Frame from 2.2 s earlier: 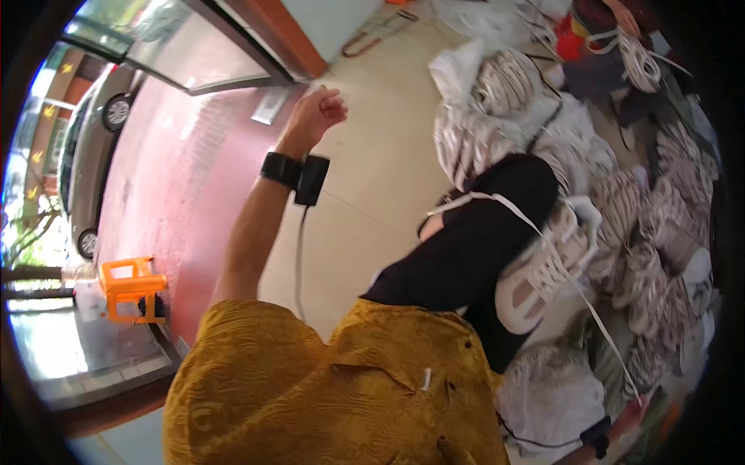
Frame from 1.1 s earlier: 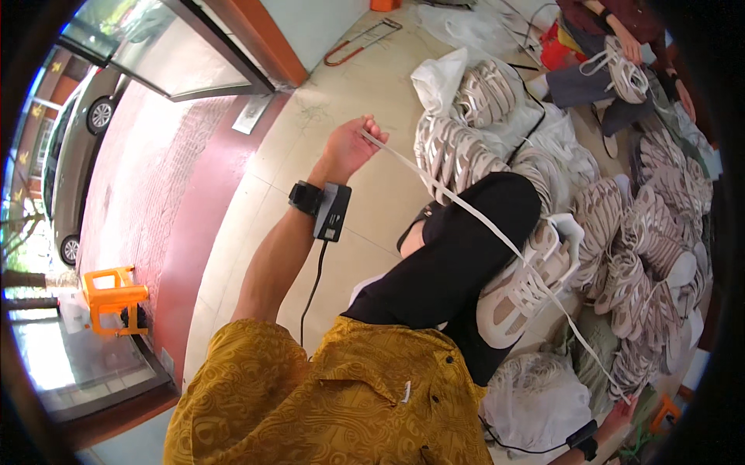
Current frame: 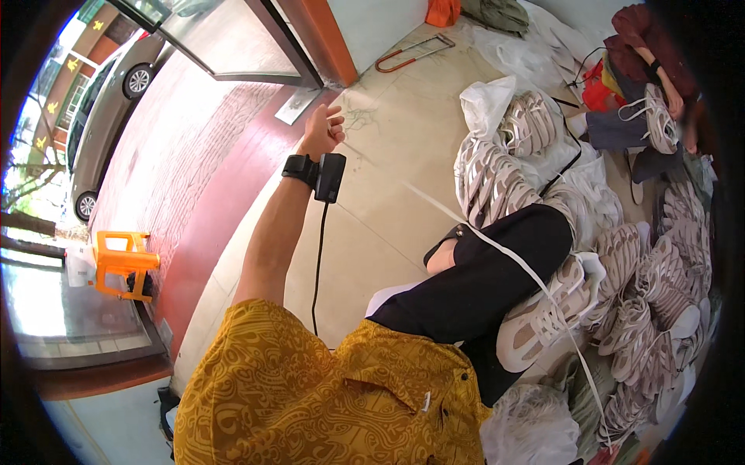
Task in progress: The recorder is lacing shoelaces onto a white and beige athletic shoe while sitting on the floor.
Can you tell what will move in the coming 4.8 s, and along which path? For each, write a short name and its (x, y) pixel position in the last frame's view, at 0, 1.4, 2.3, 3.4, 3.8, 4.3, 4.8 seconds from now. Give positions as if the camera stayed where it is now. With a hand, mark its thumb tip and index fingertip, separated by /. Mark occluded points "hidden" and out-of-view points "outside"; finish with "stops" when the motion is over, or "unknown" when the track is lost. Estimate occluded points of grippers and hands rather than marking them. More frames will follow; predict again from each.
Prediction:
white flat shoelace: (549, 300) (556, 314) (538, 313) (539, 319) (546, 320) (550, 323) (551, 326)
left hand: (334, 105)/(341, 110) (540, 240)/(540, 241) (533, 292)/(542, 293) (541, 292)/(543, 289) (565, 307)/(562, 301) (559, 309)/(555, 306) (561, 316)/(558, 314)
right hand: (611, 451)/(616, 443) (583, 342)/(594, 322) (531, 323)/(549, 301) (557, 337)/(562, 325) (558, 333)/(560, 328) stops

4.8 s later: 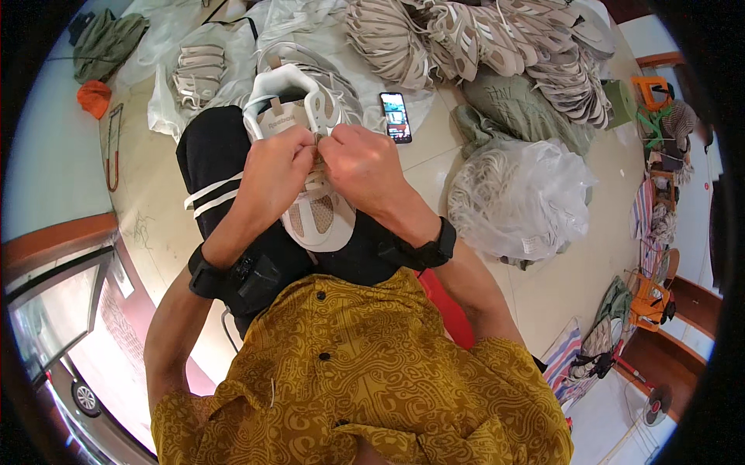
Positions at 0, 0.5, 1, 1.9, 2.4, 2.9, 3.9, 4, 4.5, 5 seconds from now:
white flat shoelace: (314, 169) (314, 168) (312, 169) (291, 165) (255, 193) (316, 130) (296, 140) (299, 139) (294, 136) (293, 135)
left hand: (307, 150)/(309, 151) (301, 151)/(309, 143) (305, 146)/(319, 137) (224, 157)/(240, 164) (272, 122)/(291, 132) (99, 176)/(106, 155) (267, 145)/(271, 126) (269, 146)/(273, 128) (258, 135)/(253, 123) (233, 141)/(234, 137)
right hand: (324, 160)/(328, 155) (326, 151)/(328, 149) (331, 138)/(313, 100) (333, 141)/(316, 119) (261, 167)/(267, 154) (515, 63)/(501, 64) (333, 120)/(316, 103) (327, 124)/(311, 112) (328, 90)/(317, 91) (347, 85)/(333, 86)

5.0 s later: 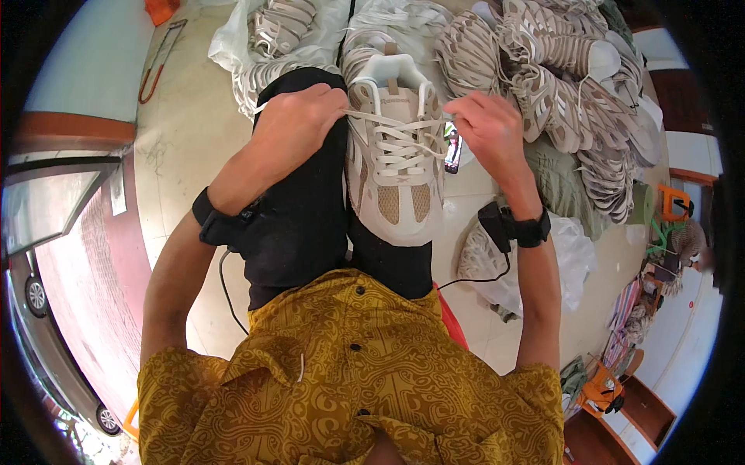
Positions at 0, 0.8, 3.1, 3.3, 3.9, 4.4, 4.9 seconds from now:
white and beige athletic shoe: (395, 151) (395, 151) (404, 169) (410, 172) (411, 169) (406, 167) (403, 167)
white flat shoelace: (398, 135) (399, 135) (409, 163) (417, 163) (417, 159) (464, 137) (386, 152)
left hand: (334, 110)/(335, 106) (298, 98)/(300, 90) (387, 146)/(387, 131) (396, 148)/(399, 136) (399, 137)/(399, 128) (471, 170)/(474, 143) (126, 88)/(151, 74)
right hand: (464, 115)/(454, 110) (461, 114)/(449, 106) (461, 124)/(444, 113) (474, 140)/(458, 117) (539, 129)/(535, 115) (542, 81)/(535, 52) (407, 135)/(392, 109)

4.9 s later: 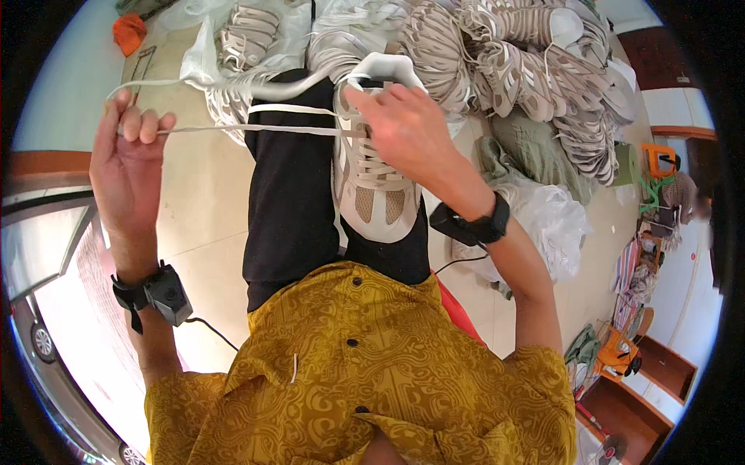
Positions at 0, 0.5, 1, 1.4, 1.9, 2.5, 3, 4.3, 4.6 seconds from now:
white flat shoelace: (355, 136) (384, 148) (397, 152) (391, 151) (379, 151) (371, 146) (387, 145) stops
left hand: (109, 108)/(131, 92) (103, 127)/(116, 113) (73, 152)/(78, 136) (79, 179)/(78, 170) (75, 189)/(73, 173) (309, 156)/(314, 143) (311, 208)/(325, 188) (385, 123)/(388, 114) (364, 138)/(376, 125)
right hand: (375, 119)/(357, 97) (539, 110)/(538, 91) (631, 181)/(632, 171) (643, 214)/(640, 210) (611, 158)/(608, 144) (394, 132)/(386, 124) (414, 132)/(414, 130) (397, 135)/(401, 133) (408, 126)/(413, 129)

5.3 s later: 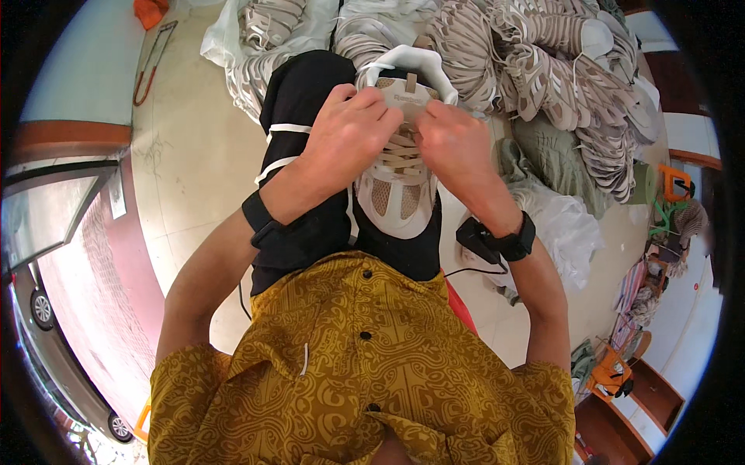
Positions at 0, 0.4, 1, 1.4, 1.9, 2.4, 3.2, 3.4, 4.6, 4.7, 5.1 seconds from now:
white and beige athletic shoe: (399, 144) (397, 143) (397, 142) (399, 142) (394, 141) (392, 142) (390, 143) (391, 141) (379, 138) stops
white flat shoelace: (402, 145) (397, 144) (396, 141) (399, 146) (394, 150) (395, 153) (394, 155) (398, 158) (377, 161) stops
left hand: (380, 131)/(389, 118) (380, 127)/(391, 113) (378, 120)/(383, 113) (384, 124)/(387, 119) (378, 123)/(383, 117) (378, 126)/(383, 124) (384, 127)/(393, 122) (390, 127)/(402, 120) (363, 154)/(379, 138) stops
right hand: (423, 130)/(426, 131) (415, 133)/(416, 128) (406, 126)/(410, 121) (416, 121)/(414, 118) (411, 127)/(408, 124) (415, 132)/(410, 130) (412, 149)/(408, 141) (410, 153)/(405, 143) (373, 125)/(381, 118) (369, 126)/(378, 121) (365, 128)/(373, 121)

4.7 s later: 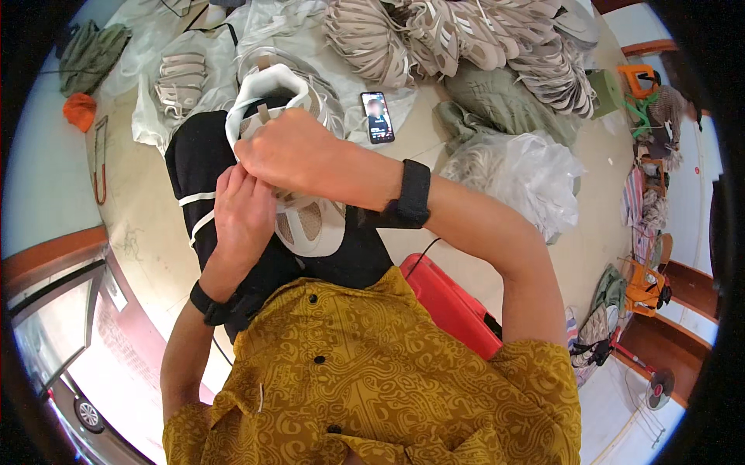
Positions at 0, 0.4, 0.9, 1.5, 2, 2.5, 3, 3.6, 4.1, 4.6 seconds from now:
white flat shoelace: (279, 193) (280, 195) (279, 200) (279, 200) (274, 204) (275, 206) (293, 179) (282, 169) (303, 174) (304, 173)
left hand: (264, 189)/(271, 171) (263, 189)/(268, 173) (266, 191)/(270, 177) (267, 193)/(269, 176) (265, 196)/(263, 176) (266, 197)/(268, 177) (276, 195)/(275, 169) (259, 166)/(262, 150) (277, 161)/(274, 157) (276, 156)/(272, 151)
right hand: (257, 164)/(264, 155) (255, 167)/(261, 156) (260, 166)/(266, 157) (257, 169)/(262, 158) (256, 175)/(257, 163) (255, 178)/(257, 165) (292, 157)/(290, 147) (296, 142)/(296, 137) (302, 140)/(301, 140) (302, 138)/(301, 139)

